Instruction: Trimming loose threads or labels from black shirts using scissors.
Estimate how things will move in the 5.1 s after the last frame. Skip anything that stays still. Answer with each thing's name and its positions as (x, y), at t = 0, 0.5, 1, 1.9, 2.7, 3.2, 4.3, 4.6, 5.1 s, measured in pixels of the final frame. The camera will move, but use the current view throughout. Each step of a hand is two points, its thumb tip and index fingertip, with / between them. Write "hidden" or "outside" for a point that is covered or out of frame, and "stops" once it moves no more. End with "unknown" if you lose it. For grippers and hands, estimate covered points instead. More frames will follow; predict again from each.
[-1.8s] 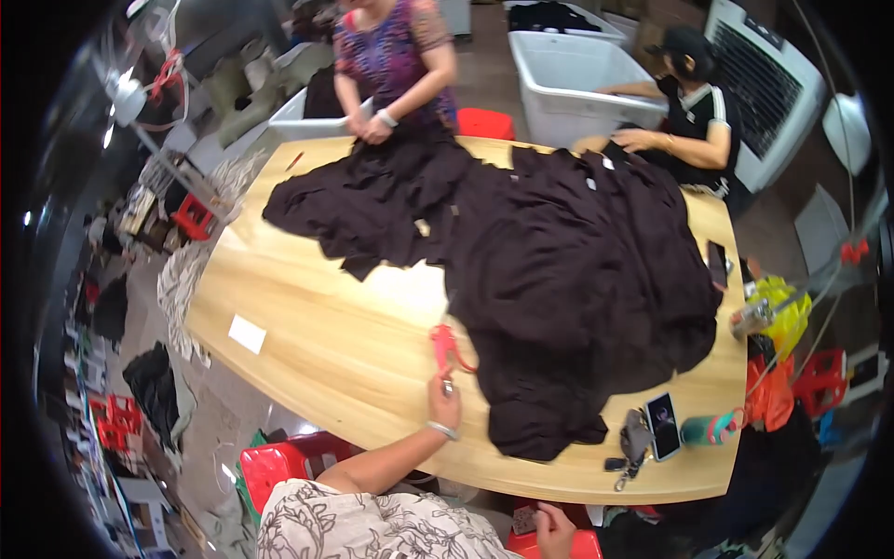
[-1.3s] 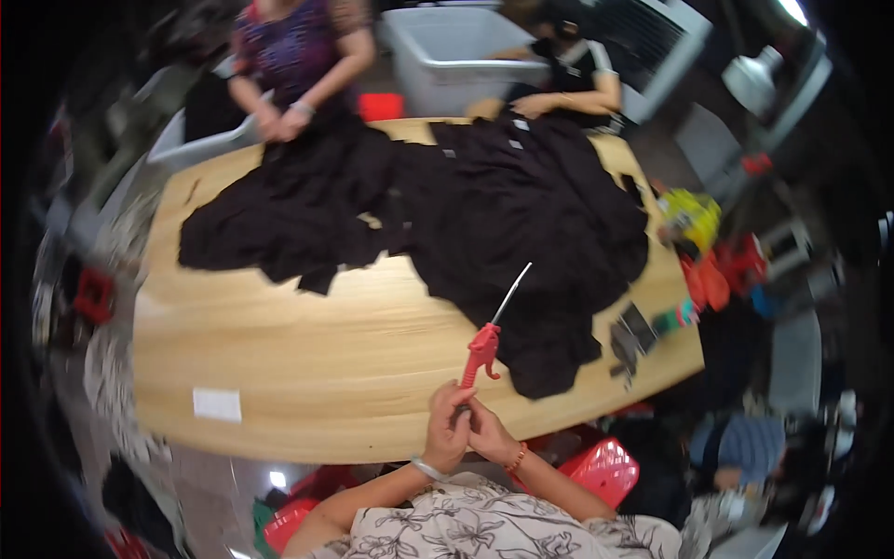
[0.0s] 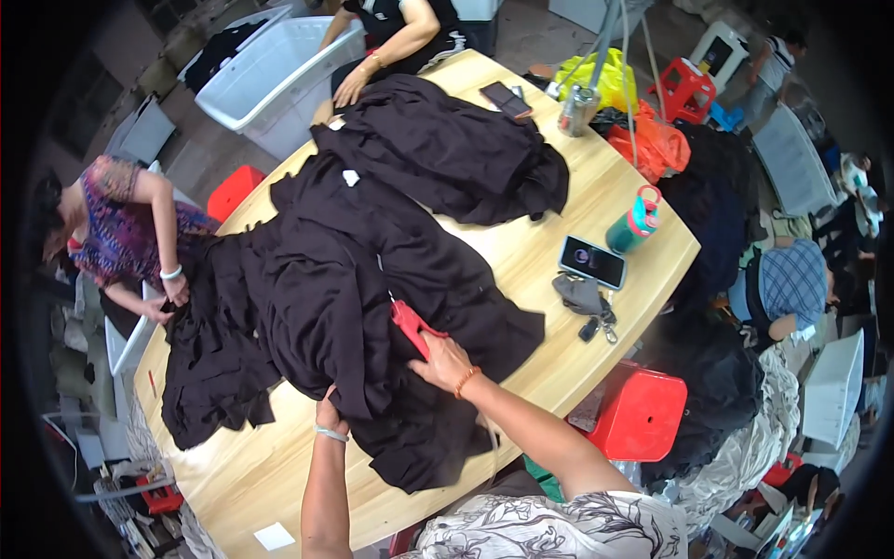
red air blow gun with metal nozzle: (408, 320) (479, 443) (455, 367) (355, 548) (352, 503) (355, 479) (468, 383) (485, 395) (473, 407)
large pile of black shirts: (384, 321) (372, 385) (363, 395) (339, 470) (330, 473) (329, 475) (345, 495) stops
left hand: (335, 380)/(344, 372) (321, 447)/(320, 430) (297, 420)/(305, 407) (260, 491)/(259, 468) (297, 455)/(290, 416) (279, 419)/(269, 407) (312, 362)/(297, 335) (442, 287)/(440, 229) (481, 198)/(486, 172)
right hand: (411, 362)/(422, 339) (457, 470)/(452, 467) (451, 405)/(457, 380) outside/(350, 555) (346, 523)/(339, 517) (356, 494)/(355, 483) (464, 403)/(469, 400) (468, 419)/(478, 391) (462, 429)/(463, 408)

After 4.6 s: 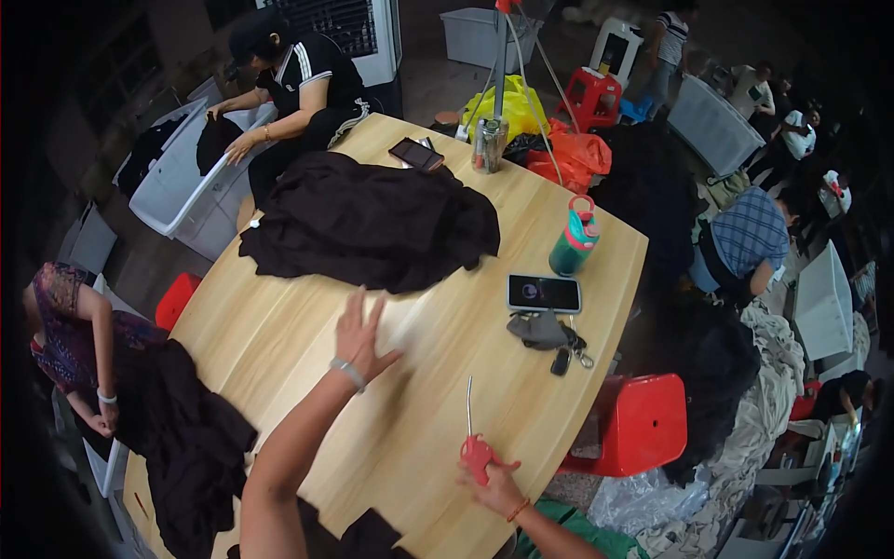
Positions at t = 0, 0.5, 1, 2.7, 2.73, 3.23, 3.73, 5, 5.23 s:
red air blow gun with metal nozzle: (475, 453) (467, 468) (502, 459) outside outside outside outside outside outside
black buttoned shirt: (370, 221) (364, 222) (337, 343) outside outside outside outside (312, 533) (316, 530)
left hand: (397, 354)/(382, 294) (417, 254)/(416, 225) (347, 462)/(352, 437) outside outside outside outside (263, 491)/(264, 461) (300, 484)/(286, 454)
right hand: (465, 481)/(466, 451) (462, 493)/(456, 473) (484, 485)/(476, 477) outside outside outside outside outside outside

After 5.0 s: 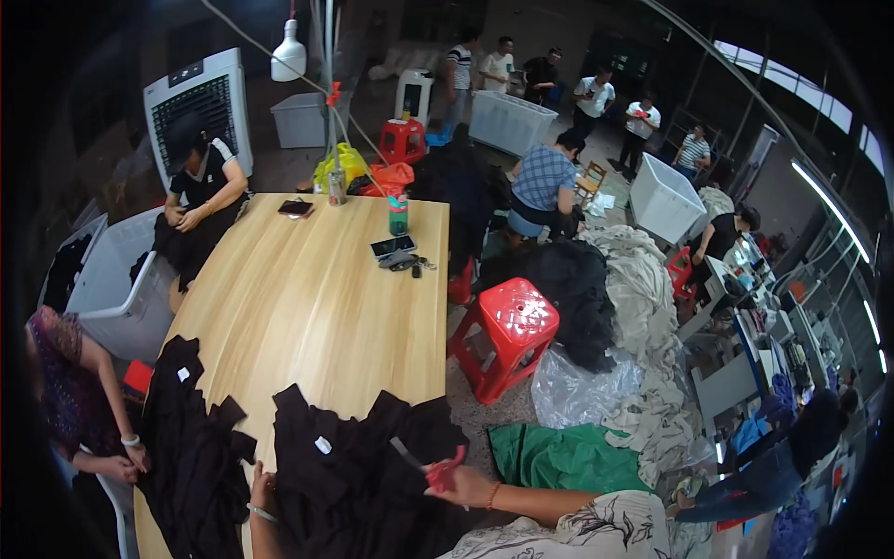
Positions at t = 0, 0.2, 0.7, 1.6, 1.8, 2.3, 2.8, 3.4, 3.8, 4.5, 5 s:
red air blow gun with metal nozzle: (440, 475) (492, 478) (453, 496) (439, 468) (484, 468) (446, 474) (381, 445) (421, 403) (343, 514) (357, 384) (371, 490)
black buttoned shirt: (321, 489) (324, 485) (329, 486) (334, 523) (328, 523) (337, 494) (342, 489) outside outside outside outside
left hand: (268, 473)/(260, 458) (295, 449)/(274, 443) (311, 463)/(287, 444) (290, 469)/(266, 448) (292, 450)/(262, 436) (321, 453)/(300, 435) (326, 453)/(293, 431) outside outside outside outside
right hand: (430, 493)/(429, 477) (482, 491)/(487, 487) (452, 511)/(447, 504) (440, 479)/(442, 476) (474, 486)/(484, 488) (444, 490)/(438, 475) (398, 458)/(397, 454) (420, 428)/(433, 423) (369, 535)/(350, 517) (369, 408)/(366, 397) (384, 509)/(373, 496)

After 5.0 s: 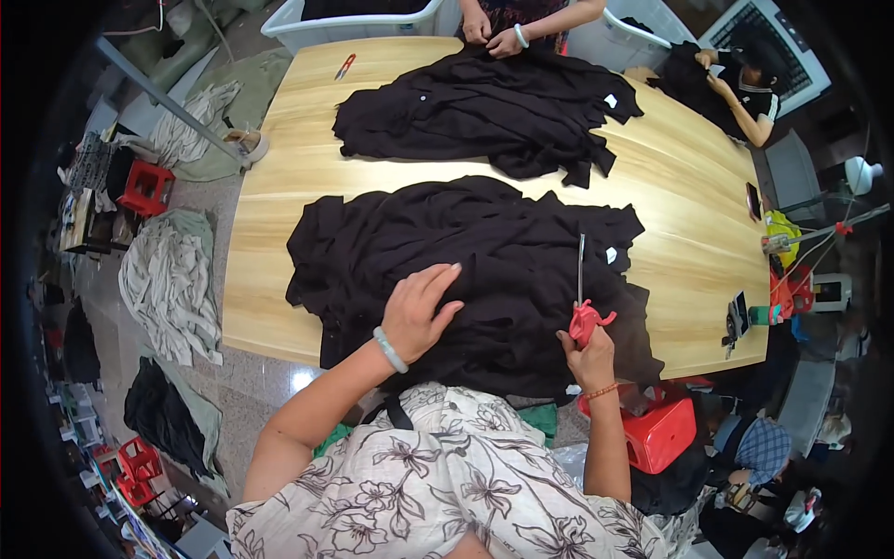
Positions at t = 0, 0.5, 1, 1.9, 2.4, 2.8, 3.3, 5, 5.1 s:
red air blow gun with metal nozzle: (583, 321) (580, 318) (533, 357) (618, 347) (583, 346) (594, 351) (600, 367) (528, 364) (525, 369)
black buttoned shirt: (475, 273) (505, 274) (474, 273) (535, 282) stops
left hand: (456, 306)/(454, 267) (405, 209)/(411, 196) (406, 309)/(388, 275) (464, 345)/(470, 313) (394, 336)/(410, 299) (413, 319)/(418, 296) (387, 303)/(402, 279) (425, 296)/(447, 280) (434, 298)/(449, 282)
right hand: (559, 333)/(575, 322) (552, 334)/(578, 313) (507, 375)/(532, 339) (614, 367)/(617, 364) (582, 372)/(585, 366) (594, 370)/(599, 372) (598, 379)/(611, 376) (535, 380)/(540, 372) (532, 384)/(537, 375)

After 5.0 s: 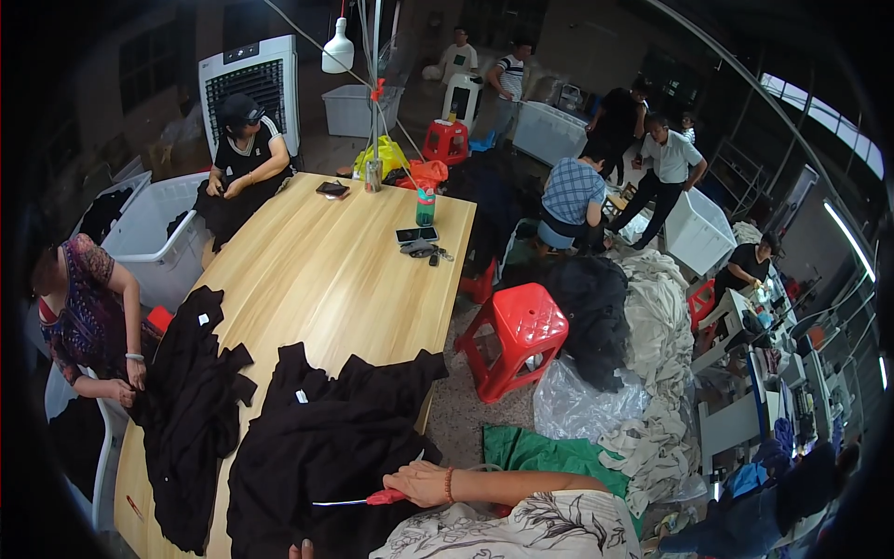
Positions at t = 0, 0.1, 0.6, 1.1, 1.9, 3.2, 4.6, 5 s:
red air blow gun with metal nozzle: (384, 496) (388, 499) (411, 491) (403, 501) (391, 499) (391, 490) (388, 521) (408, 516)
black buttoned shirt: (321, 454) (321, 454) (314, 484) (317, 496) (306, 493) (315, 502) (320, 485) (312, 516)
left hand: (316, 553)/(304, 534) (317, 548)/(305, 533) (328, 534)/(323, 531) (339, 538)/(334, 539) (307, 520)/(313, 530) (336, 540)/(336, 543) outside outside
right hand: (401, 492)/(395, 486) (406, 495)/(399, 489) (425, 491)/(412, 484) (416, 501)/(407, 492) (403, 500)/(387, 494) (402, 488)/(389, 484) (413, 510)/(394, 507) (424, 510)/(408, 506)

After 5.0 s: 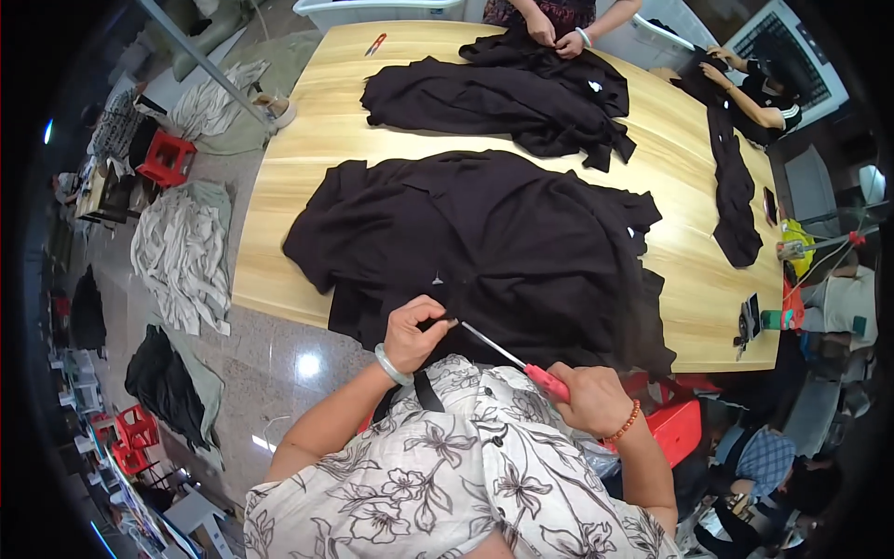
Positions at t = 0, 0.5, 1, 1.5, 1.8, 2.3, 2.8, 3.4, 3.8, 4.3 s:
red air blow gun with metal nozzle: (542, 379) (532, 377) (550, 369) (536, 382) (518, 378) (517, 380) (507, 358) (697, 147) (609, 244) (522, 291)
black buttoned shirt: (503, 259) (506, 258) (502, 267) (509, 268) (507, 268) (507, 275) (522, 272) (566, 55) (506, 103) (506, 103)
left hand: (447, 321)/(444, 317) (441, 323)/(439, 317) (419, 347)/(412, 325) (412, 325)/(416, 303) (417, 320)/(421, 301) (417, 323)/(423, 301) (404, 283)/(433, 270) outside (345, 195)/(346, 184) (348, 272)/(346, 265)
right hand: (554, 397)/(556, 379) (547, 394)/(549, 376) (558, 380)/(555, 364) (551, 395)/(547, 377) (539, 395)/(540, 378) (535, 391)/(530, 372) (523, 373)/(518, 354) (705, 163)/(703, 155) (593, 260)/(604, 264) (527, 307)/(529, 293)

